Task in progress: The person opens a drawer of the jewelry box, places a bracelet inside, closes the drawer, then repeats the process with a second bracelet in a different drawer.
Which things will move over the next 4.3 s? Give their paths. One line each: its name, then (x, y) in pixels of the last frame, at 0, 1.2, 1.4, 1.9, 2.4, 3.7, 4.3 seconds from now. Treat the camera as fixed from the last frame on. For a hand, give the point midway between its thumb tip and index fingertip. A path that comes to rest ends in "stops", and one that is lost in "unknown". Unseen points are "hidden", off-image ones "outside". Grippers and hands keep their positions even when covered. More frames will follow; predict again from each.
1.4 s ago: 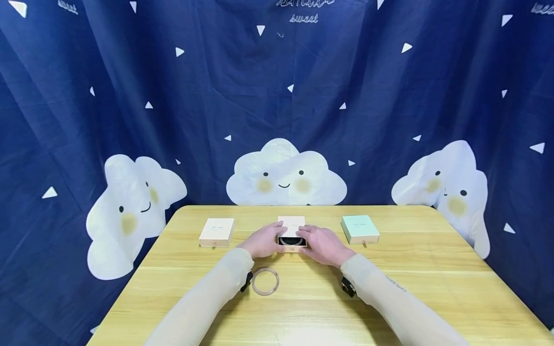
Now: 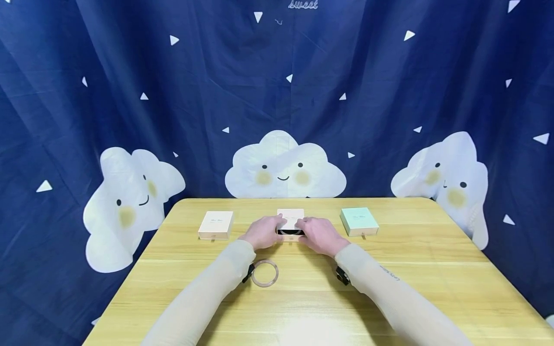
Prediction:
pale pink jewelry box: (291, 224) (291, 221) (291, 221) (290, 222) (291, 221) (274, 223) (265, 224)
left hand: (284, 230) (282, 226) (282, 226) (281, 228) (282, 227) (264, 228) (253, 230)
right hand: (298, 235) (299, 230) (299, 230) (297, 230) (298, 225) (283, 228) (273, 228)

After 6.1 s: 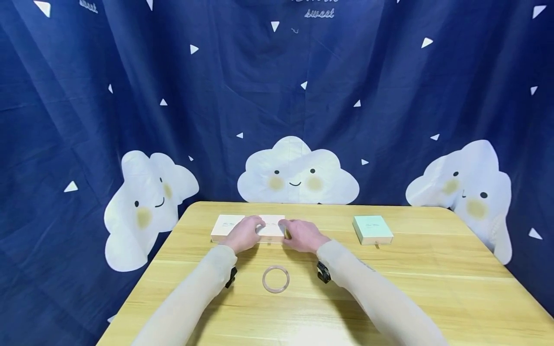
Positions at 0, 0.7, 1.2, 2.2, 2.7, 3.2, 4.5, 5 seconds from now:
mint green jewelry box: (372, 229) (372, 229) (372, 229) (372, 229) (373, 229) (373, 229) (362, 228) (344, 228)
left hand: (260, 232) (289, 228) (322, 228) (356, 228) (363, 230) (365, 230) (351, 230) (333, 230)
right hand: (279, 233) (303, 232) (333, 230) (372, 228) (377, 229) (378, 229) (367, 229) (349, 230)

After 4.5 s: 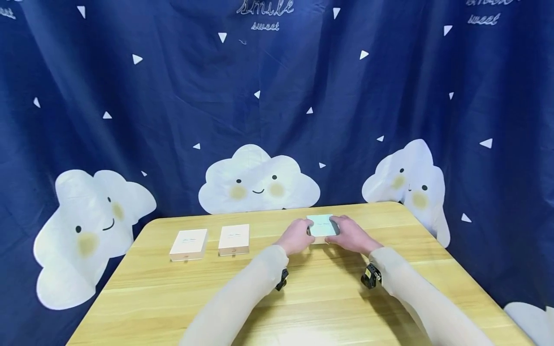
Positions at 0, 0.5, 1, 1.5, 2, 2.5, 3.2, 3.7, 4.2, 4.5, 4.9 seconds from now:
mint green jewelry box: (323, 229) (305, 230) (288, 233) (281, 240) (279, 244) stops
left hand: (312, 231) (295, 234) (273, 243) (268, 250) (268, 250) (263, 255) (263, 255) (262, 256) (262, 256) (264, 253) (264, 250)
right hand: (327, 229) (309, 232) (293, 235) (286, 243) (285, 246) (283, 247) (282, 247) (282, 247) (285, 253) (284, 265) (281, 265)

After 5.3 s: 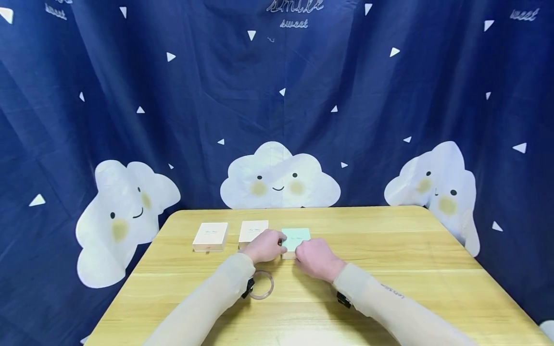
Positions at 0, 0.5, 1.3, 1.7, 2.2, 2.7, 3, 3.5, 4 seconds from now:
right hand: (300, 261) (300, 262) (302, 269) (302, 274) (303, 279) (303, 279) (302, 279) (288, 282) (268, 294)

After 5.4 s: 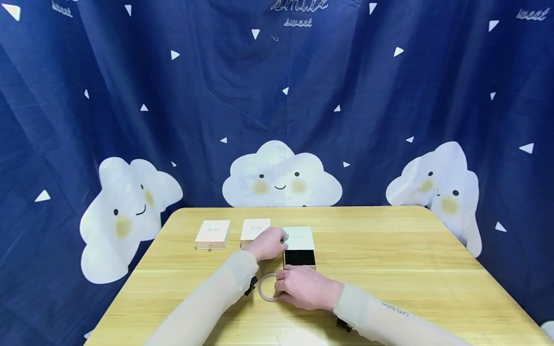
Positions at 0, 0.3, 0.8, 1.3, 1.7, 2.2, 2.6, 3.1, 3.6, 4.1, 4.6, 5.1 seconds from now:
pale pink bangle bracelet: (272, 286) (273, 286) (276, 287) (278, 287) (279, 288) (281, 277) (285, 271) (291, 265) (295, 260) stops
right hand: (279, 300) (279, 300) (279, 299) (282, 300) (282, 298) (288, 289) (292, 283) (297, 277) (301, 273) (304, 273) (303, 271) (301, 268)

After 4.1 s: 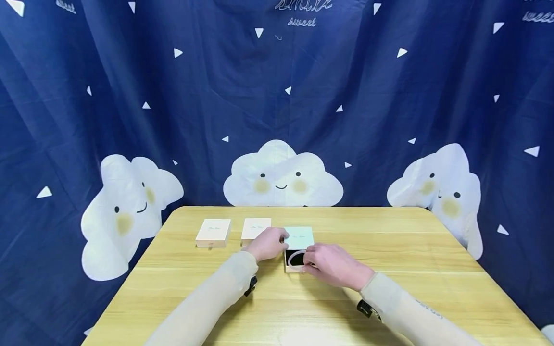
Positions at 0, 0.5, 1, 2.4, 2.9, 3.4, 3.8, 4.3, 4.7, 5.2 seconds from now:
left hand: (283, 246) (285, 246) (286, 245) (287, 244) (295, 250) (292, 256) (291, 254) (290, 250) stops
right hand: (305, 273) (304, 271) (302, 268) (303, 257) (304, 257) (305, 258) (306, 255) (307, 252) stops

